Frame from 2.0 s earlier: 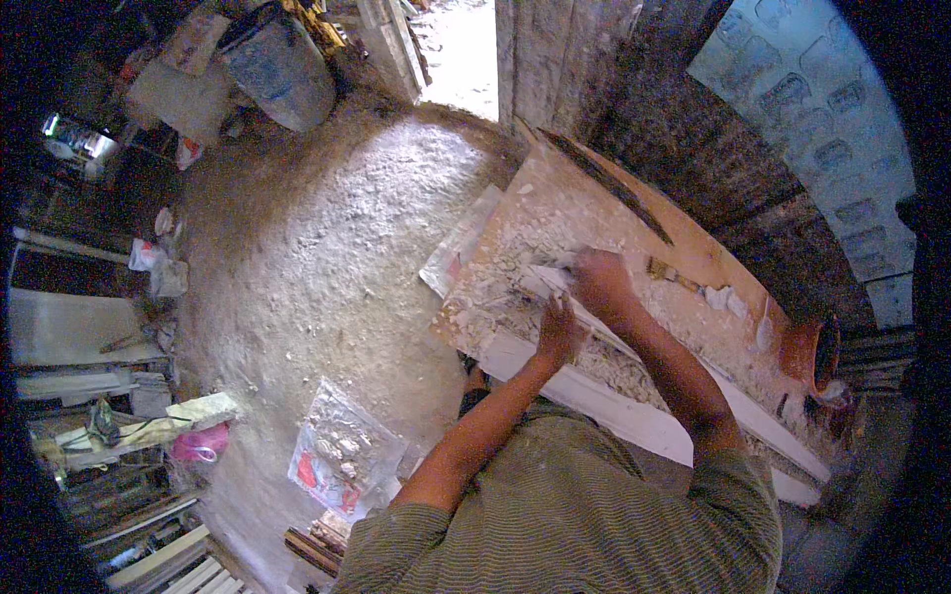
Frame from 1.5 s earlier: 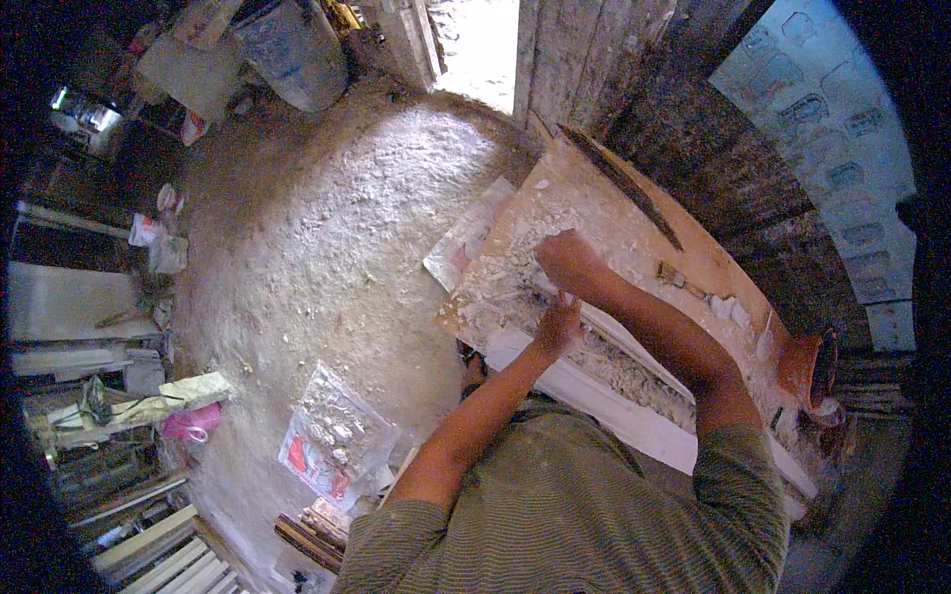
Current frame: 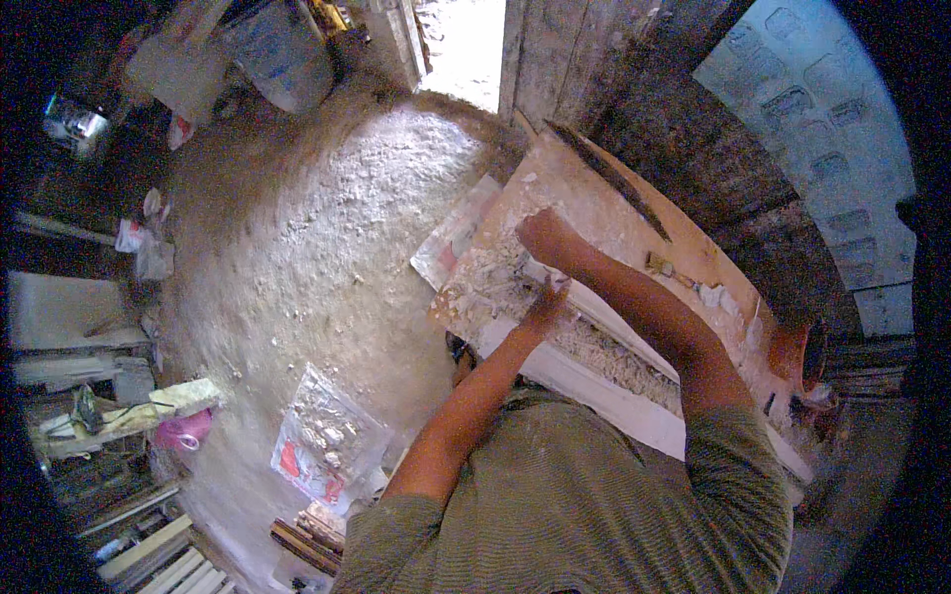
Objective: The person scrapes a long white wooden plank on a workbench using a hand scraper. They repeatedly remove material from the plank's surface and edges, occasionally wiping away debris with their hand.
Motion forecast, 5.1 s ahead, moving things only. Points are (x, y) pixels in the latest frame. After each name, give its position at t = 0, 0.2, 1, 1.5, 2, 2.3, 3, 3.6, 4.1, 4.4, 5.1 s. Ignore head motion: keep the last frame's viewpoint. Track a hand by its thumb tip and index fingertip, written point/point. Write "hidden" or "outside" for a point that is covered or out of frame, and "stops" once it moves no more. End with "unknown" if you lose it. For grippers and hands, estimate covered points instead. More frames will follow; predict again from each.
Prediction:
metal hand scraper: hidden (538, 250) (579, 363) (579, 364) (577, 366) (511, 331) (508, 341) (505, 344) (506, 341) (494, 353) (505, 359)
left hand: (570, 317)/(567, 278) (536, 323)/(520, 292) (461, 396)/(457, 382) (427, 360)/(428, 349) (494, 341)/(480, 329) (492, 336)/(474, 326) (501, 344)/(485, 331) (502, 341)/(487, 329) (498, 344)/(484, 333) (487, 350)/(485, 345) (470, 349)/(476, 349)
right hand: (531, 243)/(535, 239) (549, 269)/(551, 262) (597, 389)/(596, 379) (594, 384)/(600, 376) (589, 385)/(577, 367) (539, 354)/(533, 341) (532, 341)/(535, 332) (532, 341)/(535, 334) (526, 356)/(529, 346) (516, 368)/(519, 361) (523, 376)/(527, 368)

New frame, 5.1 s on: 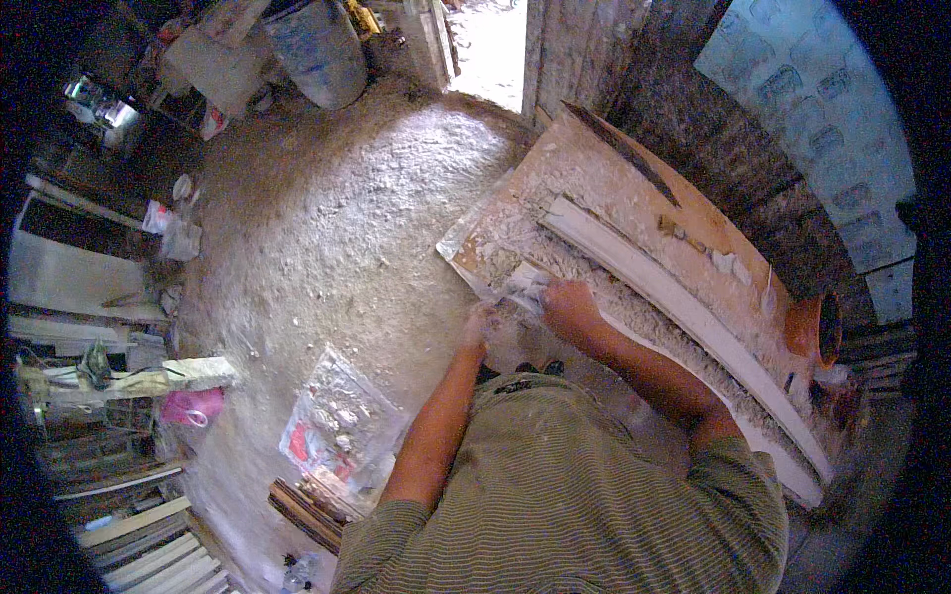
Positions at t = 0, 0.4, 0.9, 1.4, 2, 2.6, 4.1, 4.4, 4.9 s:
metal hand scraper: (528, 294) (552, 317) (548, 318) (528, 302) (564, 320) (552, 300) (520, 285) (579, 282) (561, 344)
left hand: (493, 304)/(499, 305) (499, 304)/(510, 304) (503, 297)/(515, 293) (501, 294)/(512, 288) (490, 282)/(501, 274) (484, 283)/(496, 277) (428, 314)/(428, 304) (501, 283)/(497, 276) (512, 281)/(510, 275)
right hand: (545, 311)/(549, 304) (564, 336)/(567, 326) (556, 334)/(566, 328) (536, 322)/(549, 320) (560, 331)/(559, 324) (564, 318)/(562, 312) (528, 297)/(530, 294) (574, 297)/(569, 299) (553, 354)/(550, 353)

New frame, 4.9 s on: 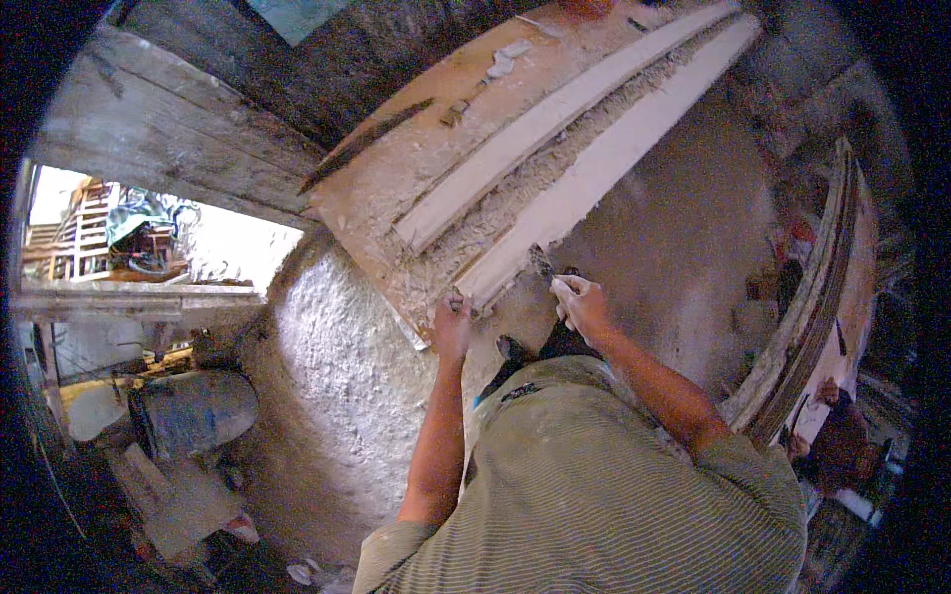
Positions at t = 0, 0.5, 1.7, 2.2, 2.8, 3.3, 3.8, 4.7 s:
metal hand scraper: (545, 269) (530, 261) (507, 235) (473, 265) (441, 288) (446, 284) (475, 310) (502, 290)
left hand: (467, 302)/(461, 302) (468, 320)/(463, 315) (490, 255)/(486, 248) (458, 278)/(464, 266) (440, 301)/(436, 301) (450, 303)/(445, 300) (471, 335)/(465, 328) (504, 308)/(493, 306)
right hand: (555, 281)/(552, 282) (538, 284)/(539, 278) (561, 277)/(554, 279) (608, 255)/(597, 259) (581, 266)/(573, 271) (541, 279)/(533, 283) (528, 281)/(515, 286) (552, 260)/(541, 262)

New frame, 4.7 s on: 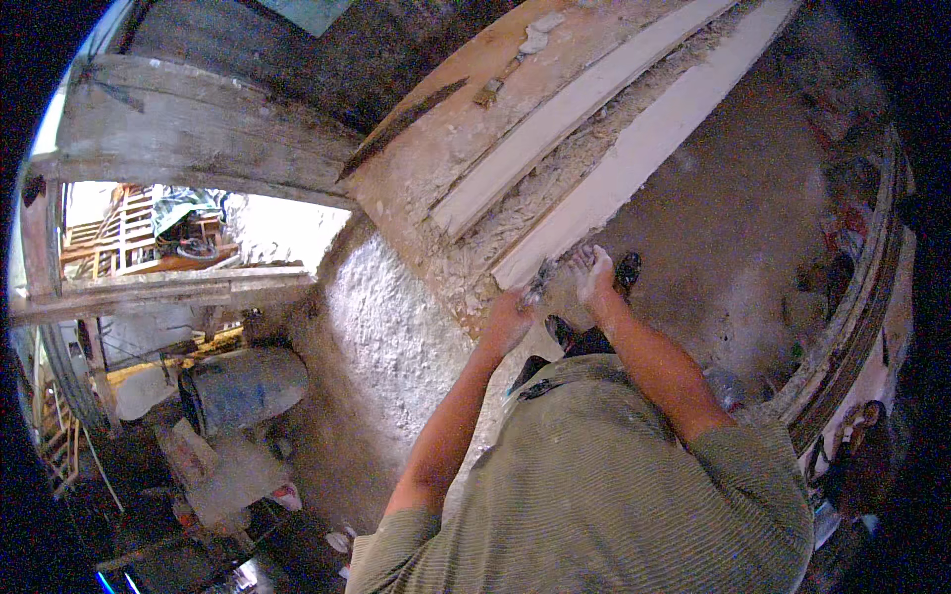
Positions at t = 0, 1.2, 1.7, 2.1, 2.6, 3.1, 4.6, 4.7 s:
metal hand scraper: (539, 278) (573, 249) (497, 255) (541, 219) (580, 233) (582, 235) (634, 183) (628, 190)
handful of white shavings: (584, 260) (597, 244) (603, 263) (606, 251) (616, 240) (614, 231) (657, 183) (659, 180)
left hand: (541, 297)/(530, 294) (573, 269)/(563, 260) (496, 280)/(488, 271) (541, 249)/(531, 237) (574, 257)/(566, 253) (583, 258)/(570, 252) (635, 202)/(623, 200) (630, 208)/(618, 205)
right hand: (594, 244)/(583, 246) (615, 229)/(598, 225) (614, 246)/(607, 249) (618, 237)/(610, 240) (629, 227)/(620, 228) (629, 217)/(614, 214) (671, 175)/(657, 163) (674, 172)/(660, 161)

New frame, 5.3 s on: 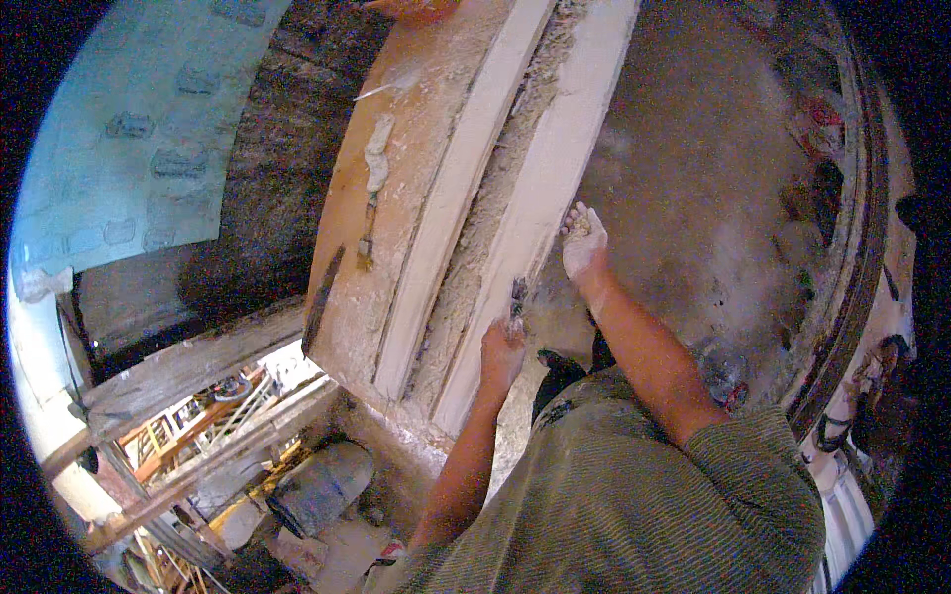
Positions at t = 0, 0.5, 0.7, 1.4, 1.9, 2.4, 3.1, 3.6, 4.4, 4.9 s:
metal hand scraper: (517, 300) (529, 272) (556, 204) (545, 231) (559, 191) (571, 162) (587, 119) (581, 135) (533, 284) (572, 169)
handful of white shavings: (578, 224) (582, 200) (589, 186) (598, 160) (606, 132) (613, 125) (614, 113) (612, 121) (590, 198) (604, 151)
left hand: (528, 316)/(521, 313) (540, 289)/(529, 282) (556, 232)/(546, 232) (552, 254)/(543, 247) (559, 215)/(550, 213) (574, 186)/(564, 187) (588, 147)/(577, 150) (583, 162)/(571, 158) (521, 313)/(522, 285) (569, 186)/(558, 180)
right hand: (591, 207)/(578, 199) (600, 183)/(585, 176) (602, 173)/(588, 162) (617, 146)/(600, 130) (626, 121)/(605, 107) (632, 116)/(621, 104) (630, 101)/(616, 87) (630, 110)/(620, 97) (608, 186)/(597, 176) (619, 142)/(608, 128)

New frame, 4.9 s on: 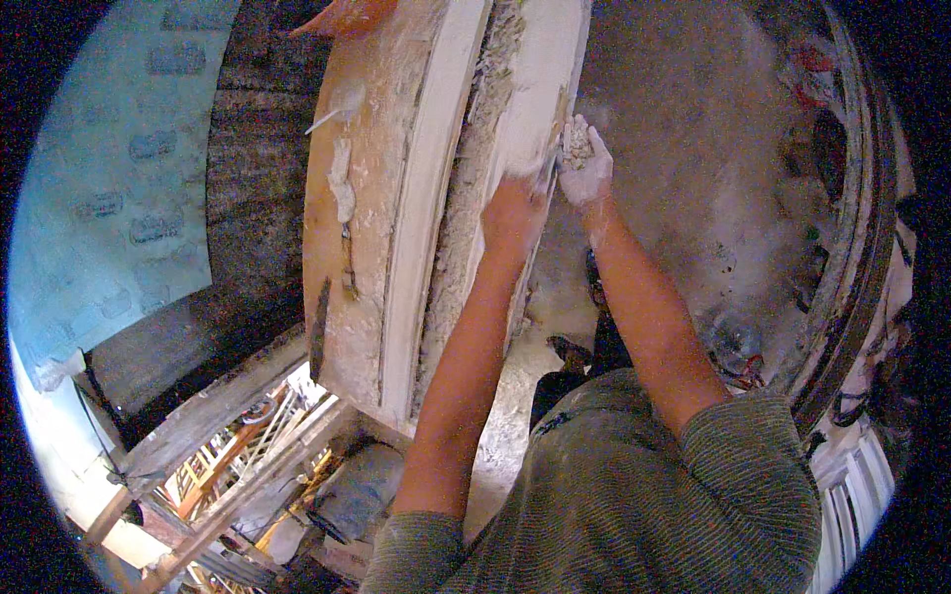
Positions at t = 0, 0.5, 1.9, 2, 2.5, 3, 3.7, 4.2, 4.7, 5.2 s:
metal hand scraper: (541, 175) (541, 197) (500, 363) (502, 355) (518, 300) (484, 333) (519, 287) (535, 213) (500, 157) (489, 245)
handful of white shavings: (576, 144) (581, 178) (530, 323) (529, 324) (544, 287) (568, 228) (567, 268) (610, 209) (692, 337) hidden
left hand: (539, 196)/(528, 189) (550, 228)/(540, 218) (506, 388)/(504, 378) (506, 384)/(505, 375) (522, 321)/(516, 314) (493, 342)/(481, 320) (516, 325)/(505, 301) (531, 246)/(522, 222) (506, 176)/(497, 154) (489, 278)/(481, 256)
right hand: (593, 132)/(578, 117) (598, 163)/(581, 151) (537, 306)/(520, 305) (536, 308)/(518, 305) (558, 269)/(543, 265) (581, 210)/(565, 197) (581, 252)/(563, 241) (620, 188)/(603, 184) (702, 324)/(692, 320) (671, 452)/(668, 446)

